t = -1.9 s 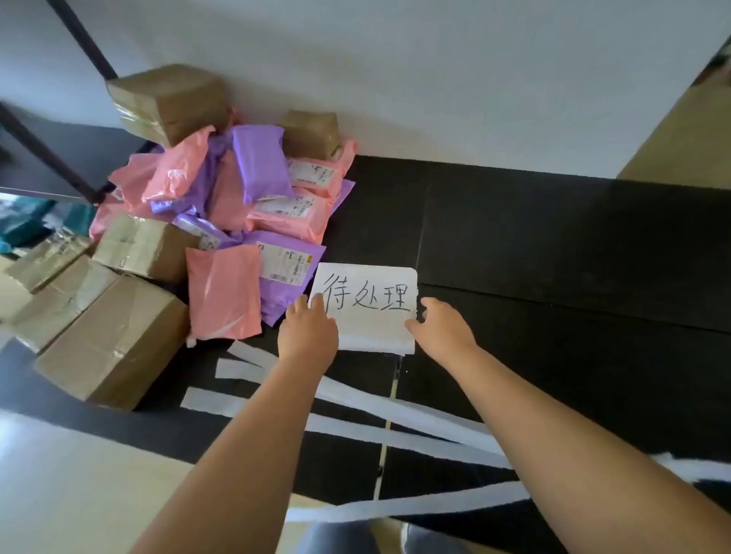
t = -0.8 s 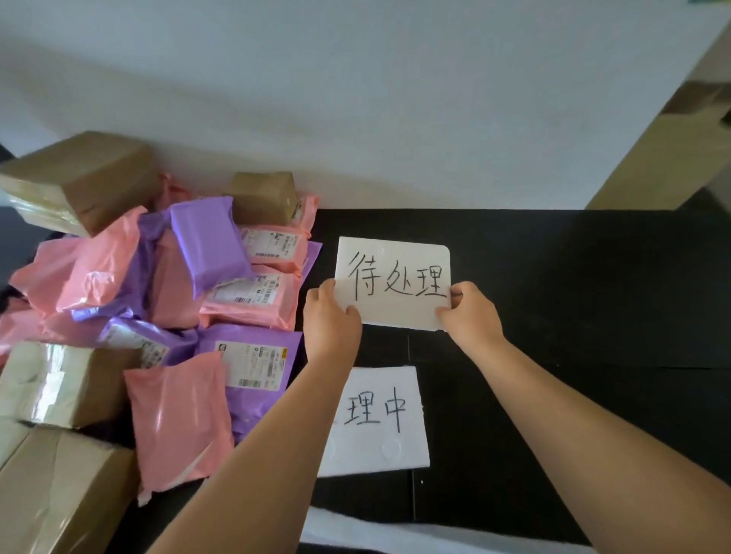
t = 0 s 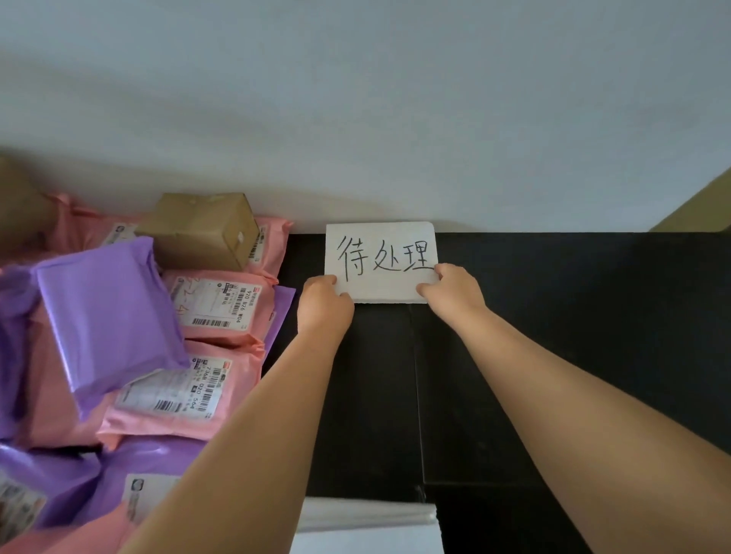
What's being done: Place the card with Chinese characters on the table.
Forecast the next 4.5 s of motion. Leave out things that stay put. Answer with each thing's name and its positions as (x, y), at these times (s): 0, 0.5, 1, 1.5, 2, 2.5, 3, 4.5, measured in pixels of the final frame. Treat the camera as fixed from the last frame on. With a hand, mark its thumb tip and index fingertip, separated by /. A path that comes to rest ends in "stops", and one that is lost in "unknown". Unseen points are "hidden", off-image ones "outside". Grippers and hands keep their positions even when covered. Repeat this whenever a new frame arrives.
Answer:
white card marked 处理中: (368, 540) (368, 540) (368, 540) (364, 527) (375, 523) (514, 486) (579, 420) (511, 261)
left hand: (337, 295)/(327, 272) (327, 318)/(318, 284) (309, 473)/(306, 419) outside outside outside outside/(589, 525) (499, 313)/(485, 274)
right hand: (424, 285)/(428, 275) (431, 293)/(442, 265) (455, 449)/(467, 397) outside outside outside outside (588, 296)/(582, 273)

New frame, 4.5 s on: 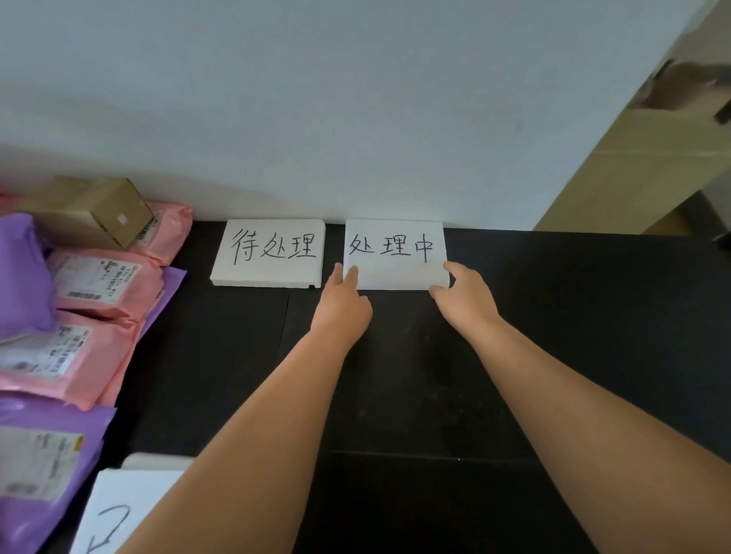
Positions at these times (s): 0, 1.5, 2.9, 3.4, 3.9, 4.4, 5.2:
white card marked 已完成: (126, 508) (178, 521) (559, 379) (545, 279) (514, 259) (528, 259) (525, 260)
left hand: (354, 298)/(351, 262) outside (537, 463)/(502, 409) (515, 321)/(502, 296) (484, 294)/(481, 277) (498, 302)/(490, 267) (402, 497)/(388, 428)
right hand: (437, 286)/(441, 264) outside (692, 444)/(668, 411) (638, 314)/(631, 290) (580, 284)/(580, 262) (592, 292)/(592, 268) (514, 443)/(510, 383)

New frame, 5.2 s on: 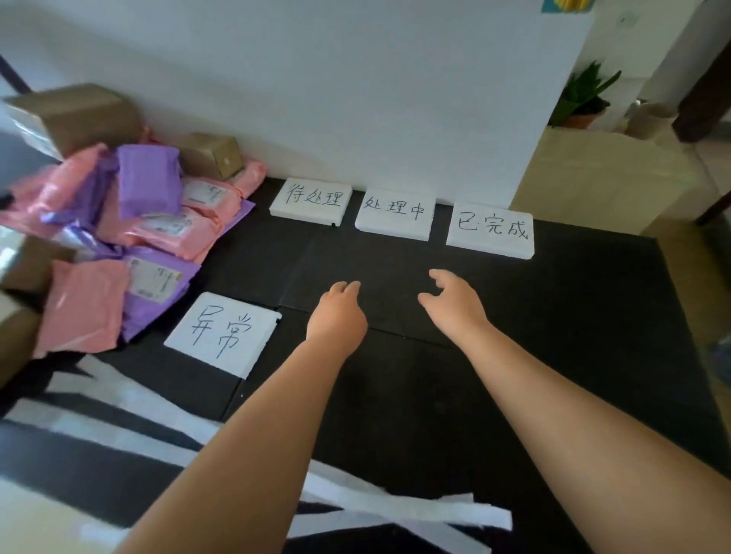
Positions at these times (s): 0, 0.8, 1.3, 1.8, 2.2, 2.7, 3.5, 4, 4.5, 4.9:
white card marked 异常: (223, 334) (239, 334) (241, 334) (316, 296) (437, 293) (571, 279) (598, 252) (607, 251) stops
left hand: (351, 306)/(353, 275) (180, 338)/(178, 312) (183, 341)/(176, 322) (252, 308)/(246, 282) (389, 305)/(378, 276) (535, 284)/(528, 264) (574, 259)/(565, 246) (575, 268)/(569, 248) (556, 308)/(548, 279) (480, 340)/(477, 304)
right hand: (423, 291)/(432, 265) (249, 352)/(268, 327) (247, 356)/(260, 341) (331, 326)/(346, 307) (475, 324)/(493, 306) (629, 309)/(647, 291) (645, 271)/(655, 259) (644, 273)/(658, 257) (619, 300)/(634, 279) (548, 335)/(564, 309)

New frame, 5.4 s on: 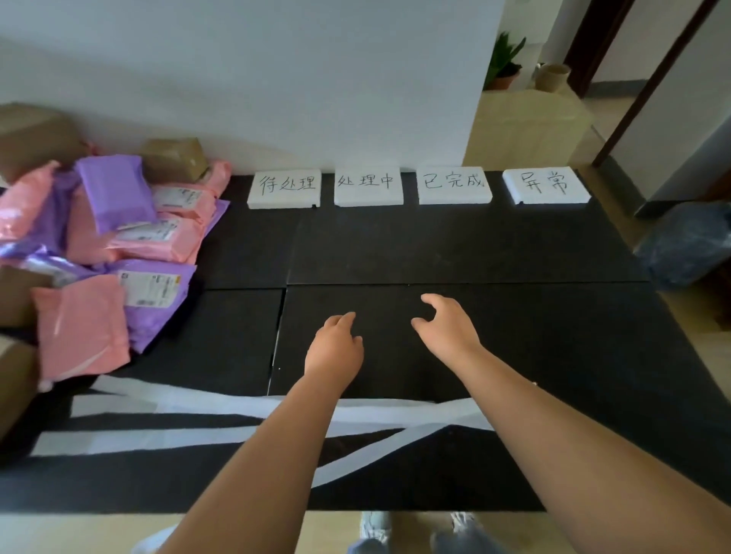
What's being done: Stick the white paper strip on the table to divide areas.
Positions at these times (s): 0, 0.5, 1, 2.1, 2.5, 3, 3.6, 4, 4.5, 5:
bunch of white paper strips: (348, 416) (348, 416) (341, 438) (340, 451) (334, 415) (360, 376) (384, 345) (348, 322) (326, 324) (311, 320)
left hand: (355, 332)/(348, 306) (320, 413)/(312, 384) (342, 465)/(336, 432) (327, 462)/(324, 455) (342, 437)/(333, 477) (336, 348)/(324, 350) (355, 312)/(345, 296) (338, 302)/(331, 289) (300, 299)/(301, 290) (295, 302)/(297, 292)
right hand: (415, 317)/(424, 290) (378, 383)/(380, 351) (390, 447)/(377, 395) (397, 444)/(385, 424) (395, 411)/(389, 394) (412, 394)/(408, 385) (399, 387)/(404, 352) (364, 337)/(374, 314) (350, 314)/(355, 305) (347, 328)/(341, 318)

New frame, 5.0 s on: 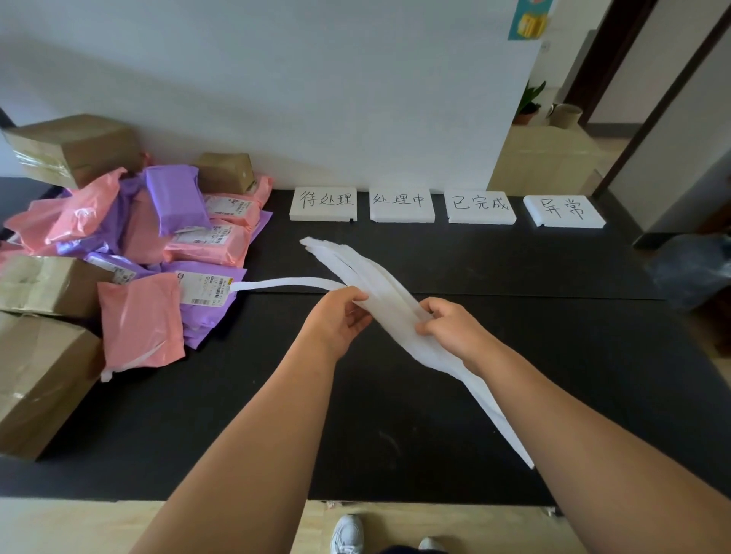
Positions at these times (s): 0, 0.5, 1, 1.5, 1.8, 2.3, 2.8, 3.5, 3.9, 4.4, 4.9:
bunch of white paper strips: (396, 311) (405, 335) (400, 333) (352, 342) (335, 374) (326, 389) (333, 401) (331, 403) (348, 401) (418, 393) (460, 386)
single white paper strip: hidden hidden (382, 305) (369, 307) (360, 350) (352, 380) (364, 363) (398, 332) (439, 297) (478, 327) (452, 369)
left hand: (367, 299)/(365, 291) (376, 295)/(365, 291) (369, 292)/(358, 284) (332, 297)/(314, 295) (316, 351)/(301, 355) (302, 373)/(290, 380) (322, 385)/(320, 424) (346, 419)/(359, 393) (348, 415)/(354, 397) (423, 409)/(434, 376) (464, 403)/(468, 375)
right hand: (412, 325)/(408, 315) (412, 336)/(410, 328) (400, 347)/(407, 319) (390, 345)/(387, 326) (387, 368)/(391, 356) (383, 395)/(379, 382) (389, 371)/(384, 371) (422, 340)/(412, 336) (461, 294)/(453, 298) (478, 329)/(471, 307) (516, 390)/(499, 365)

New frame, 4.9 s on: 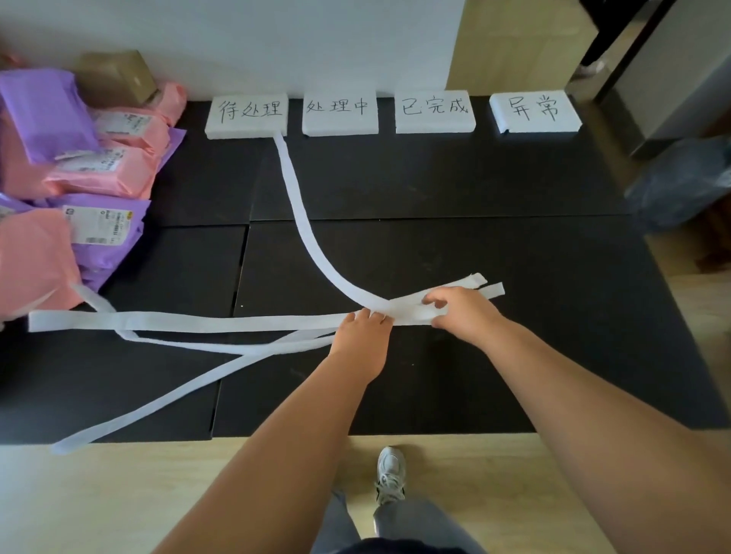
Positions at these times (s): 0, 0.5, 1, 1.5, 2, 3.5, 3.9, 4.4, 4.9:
bunch of white paper strips: (299, 330) (327, 327) (284, 352) stops
single white paper strip: (371, 302) (434, 255) (451, 266) (447, 271) (456, 216) (477, 214) (550, 211) (531, 220) (515, 221)
left hand: (380, 337)/(389, 308) (371, 345)/(391, 309) (413, 255)/(403, 234) (406, 224)/(396, 222) (402, 157)/(398, 151) (425, 142)/(421, 133) (522, 137)/(520, 122) (521, 148)/(513, 142) (501, 176)/(499, 162)
right hand: (436, 321)/(423, 295) (454, 263)/(450, 262) (486, 277)/(476, 273) (493, 306)/(480, 307) (478, 230)/(467, 238) (511, 256)/(508, 246) (555, 231)/(550, 229) (532, 229)/(529, 223) (522, 230)/(523, 221)

